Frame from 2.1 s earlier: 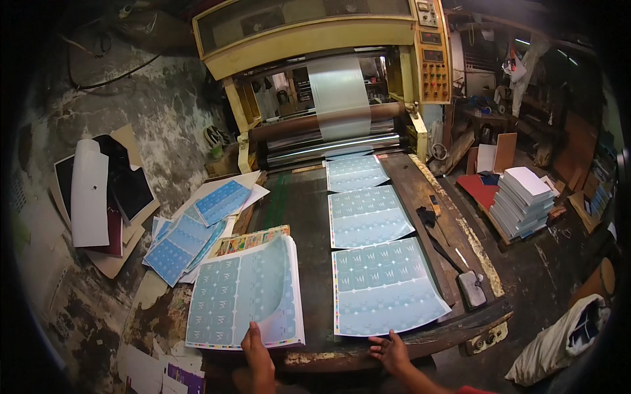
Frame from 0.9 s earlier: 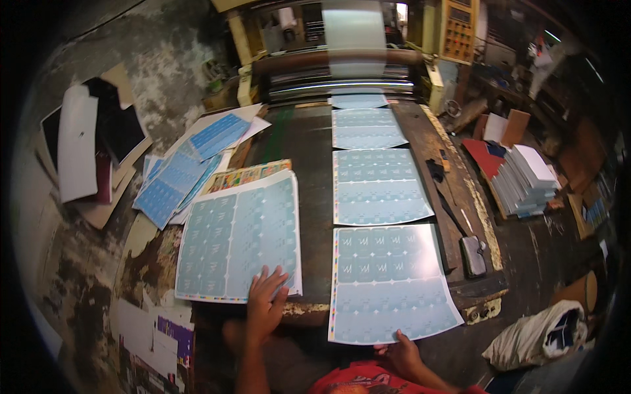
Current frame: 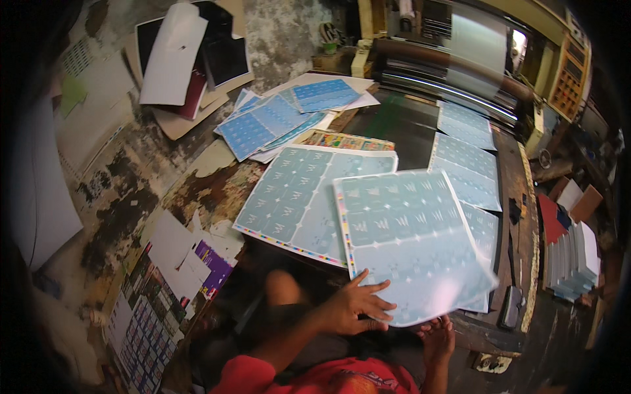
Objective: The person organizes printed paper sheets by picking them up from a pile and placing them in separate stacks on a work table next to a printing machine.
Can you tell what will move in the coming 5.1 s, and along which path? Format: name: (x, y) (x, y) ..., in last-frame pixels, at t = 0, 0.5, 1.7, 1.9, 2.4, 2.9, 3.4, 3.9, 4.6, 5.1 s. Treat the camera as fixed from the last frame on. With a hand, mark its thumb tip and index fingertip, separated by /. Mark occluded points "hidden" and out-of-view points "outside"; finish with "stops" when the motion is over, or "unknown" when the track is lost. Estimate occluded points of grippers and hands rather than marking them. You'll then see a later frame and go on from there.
light blue printed sheet: (409, 241) (440, 312) (451, 267) (468, 247) (468, 247) (473, 216) (500, 185) stops
light blue printed sheet: (301, 200) (301, 200) (301, 200) (320, 198) (312, 191) (330, 192) (402, 212) (456, 269) (463, 135) (463, 135)
light blue printed sheet: hidden hidden hidden hidden hidden hidden (303, 198) (303, 198) (427, 245) (432, 260)
left hand: (380, 331)/(387, 320) (364, 285)/(363, 257) (364, 258)/(358, 252) (363, 259)/(360, 251) (316, 236)/(327, 233) (342, 248)/(346, 242) (376, 292)/(377, 289) (365, 288)/(362, 249) (368, 334)/(380, 319) (370, 308)/(367, 269)
right hand: (452, 326)/(443, 310) (413, 362)/(403, 360) (438, 340)/(441, 330) (436, 337)/(438, 325) (419, 331)/(412, 324) (427, 213)/(436, 198) (434, 278)/(414, 273) (427, 310)/(411, 311) (450, 316)/(426, 309) (424, 325)/(414, 332)

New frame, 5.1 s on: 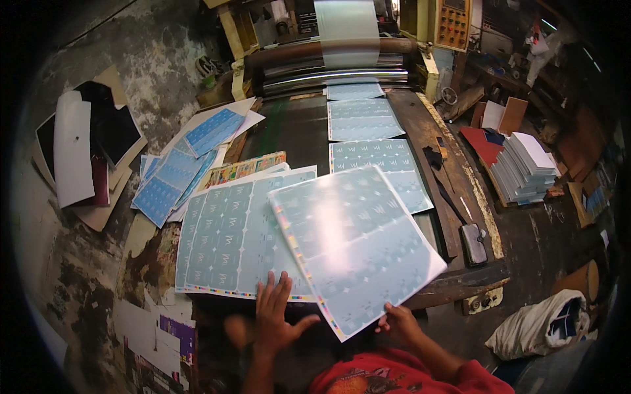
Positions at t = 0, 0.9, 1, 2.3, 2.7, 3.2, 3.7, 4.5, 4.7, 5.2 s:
light blue printed sheet: (355, 246) (358, 100) stops
light blue printed sheet: (237, 236) (329, 252) (340, 256) (388, 258) (388, 235) (366, 96) stops
light blue printed sheet: hidden (222, 242) (222, 242) (222, 242) (229, 237) (233, 241) (323, 236) (386, 245) (379, 183) (379, 183)
light blue printed sheet: hidden hidden hidden hidden hidden hidden (214, 241) (248, 234) (267, 227) (377, 254)
left hand: (317, 316)/(293, 282) (336, 327)/(336, 320) (339, 333)/(339, 324) (293, 280)/(281, 270) (293, 277)/(284, 270) (299, 295)/(295, 285) (317, 330)/(317, 325) (269, 281)/(273, 276) (277, 289)/(286, 289) (321, 320)/(311, 293)
right hand: (389, 303)/(382, 314) (417, 292)/(394, 289) (414, 295)/(395, 291) (406, 306)/(389, 311) (410, 299)/(405, 291) (405, 299)/(394, 292) (393, 293)/(378, 285) (402, 294)/(383, 302) (406, 292)/(398, 287) (400, 305)/(391, 304)

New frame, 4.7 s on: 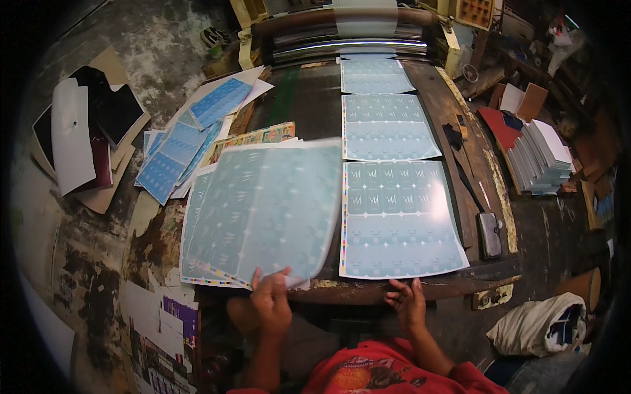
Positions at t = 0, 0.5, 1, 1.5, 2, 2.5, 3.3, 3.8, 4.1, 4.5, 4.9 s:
light blue printed sheet: (271, 212) (394, 245) (404, 281) (410, 249) (372, 94) stops
light blue printed sheet: hidden (249, 213) (249, 213) (249, 213) (249, 213) (249, 213) (249, 213) (308, 210) (400, 225) (399, 198) (350, 80)
light blue printed sheet: hidden hidden hidden hidden hidden hidden hidden (215, 234) (215, 234) (248, 217) (299, 216)
left hand: (282, 277)/(292, 275) (328, 312)/(319, 282) (309, 293)/(297, 268) (287, 277)/(284, 261) (270, 251)/(262, 233) (276, 266)/(261, 245) (290, 275)/(288, 264) (322, 303)/(328, 289) unknown
right hand: (418, 282)/(410, 274) (411, 296)/(401, 293) (410, 337)/(399, 335) (405, 305)/(394, 305) (407, 291)/(411, 279) (394, 322)/(401, 312) (330, 326)/(333, 324) (343, 293)/(324, 288) (373, 271)/(367, 274) (385, 239)/(375, 245) (399, 241)/(378, 240)

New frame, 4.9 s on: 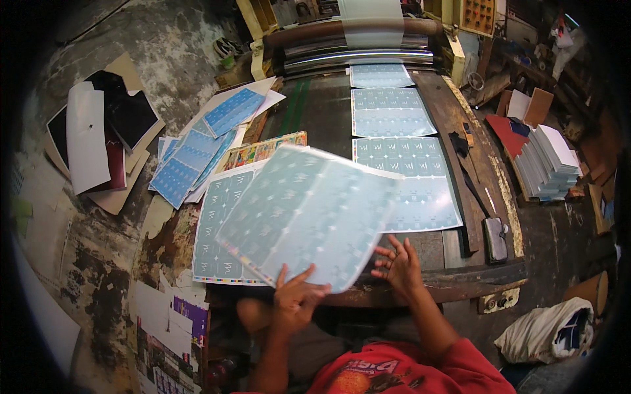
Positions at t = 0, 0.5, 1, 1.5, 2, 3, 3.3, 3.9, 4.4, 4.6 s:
light blue printed sheet: (311, 217) (401, 259) (362, 260) (386, 80) stops
light blue printed sheet: (217, 227) (217, 227) (240, 240) (281, 248) (402, 279) (400, 233) (367, 211) (367, 211) (399, 166) (414, 111)
light blue printed sheet: hidden hidden hidden (252, 228) (252, 228) (185, 209) (174, 195) (252, 217) (245, 223) (242, 226)
left hand: (322, 296)/(325, 289) (334, 301)/(307, 247) (319, 270)/(315, 257) (344, 306)/(341, 303) (319, 288)/(302, 263) (295, 272)/(291, 261) (288, 271)/(286, 262) (302, 268)/(296, 264) (309, 286)/(303, 267) (290, 269)/(293, 263)
right hand: (406, 244)/(386, 244) (402, 312)/(392, 315) (428, 281)/(413, 284) (431, 276)/(411, 268) (411, 333)/(400, 335) (435, 300)/(431, 292) (361, 197)/(345, 193) (277, 165)/(288, 148) (417, 184)/(425, 172) (415, 198)/(416, 194)

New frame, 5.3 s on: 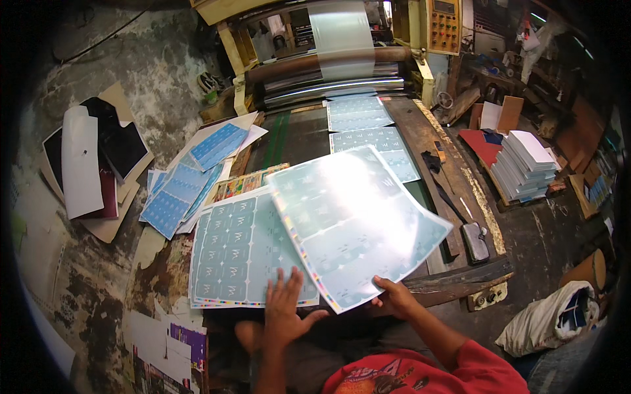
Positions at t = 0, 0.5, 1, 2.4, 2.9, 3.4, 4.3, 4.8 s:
light blue printed sheet: (355, 225) (384, 212) (382, 186) (367, 142) stops
light blue printed sheet: (245, 249) (255, 250) (256, 249) (386, 214) (341, 107) stops
light blue printed sheet: hidden hidden hidden (258, 241) (277, 231) (385, 241) (349, 124) (349, 124)
light blue printed sheet: hidden hidden hidden hidden hidden (250, 247) (251, 243) (385, 261)
left hand: (326, 311)/(307, 281) (290, 301)/(288, 289) (302, 306)/(292, 293) (299, 298)/(294, 290) (291, 302)/(293, 292) (309, 302)/(296, 283) (272, 292)/(283, 291) (327, 307)/(297, 268)
right hand: (376, 277)/(369, 281) (380, 248)/(366, 256) (378, 216)/(362, 224) (384, 252)/(369, 260) (380, 260)/(363, 261) (389, 316)/(380, 320) (390, 271)/(379, 272) (397, 304)/(389, 305)

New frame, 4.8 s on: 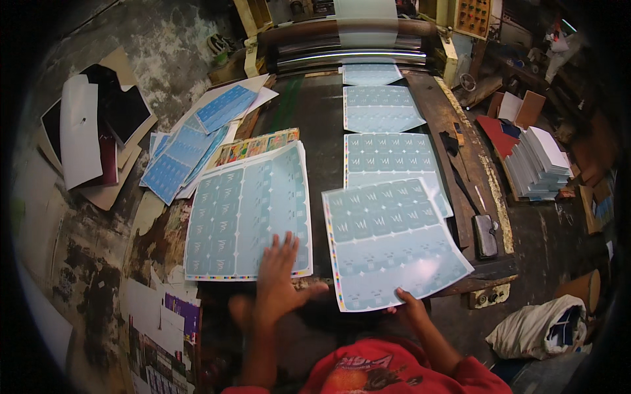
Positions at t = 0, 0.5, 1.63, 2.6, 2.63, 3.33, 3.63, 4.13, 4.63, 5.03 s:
light blue printed sheet: (392, 244) (400, 261) (390, 89) stops
light blue printed sheet: (246, 217) (246, 217) (359, 234) (392, 256) (394, 254) (409, 202) stops
light blue printed sheet: hidden hidden (239, 221) (248, 217) (248, 217) (241, 214) (310, 213) (400, 255) (401, 255) (400, 226)
light blue printed sheet: hidden hidden hidden hidden hidden hidden (215, 225) (215, 225) (253, 216) (254, 216)
left hand: (327, 289)/(299, 244) (305, 277)/(298, 257) (346, 328)/(349, 314) (294, 262)/(295, 254) (294, 261)/(294, 253) (259, 260)/(268, 253) (321, 299)/(323, 298) (320, 286)/(305, 259) (295, 265)/(291, 249) (298, 268)/(291, 254)
right hand: (399, 291)/(391, 290) (396, 314)/(384, 318) (401, 281)/(393, 274) (403, 309)/(393, 310) (403, 309)/(394, 310) (409, 281)/(397, 277) (405, 283)/(388, 277) (396, 306)/(387, 308) (404, 304)/(387, 306) (405, 271)/(383, 275)

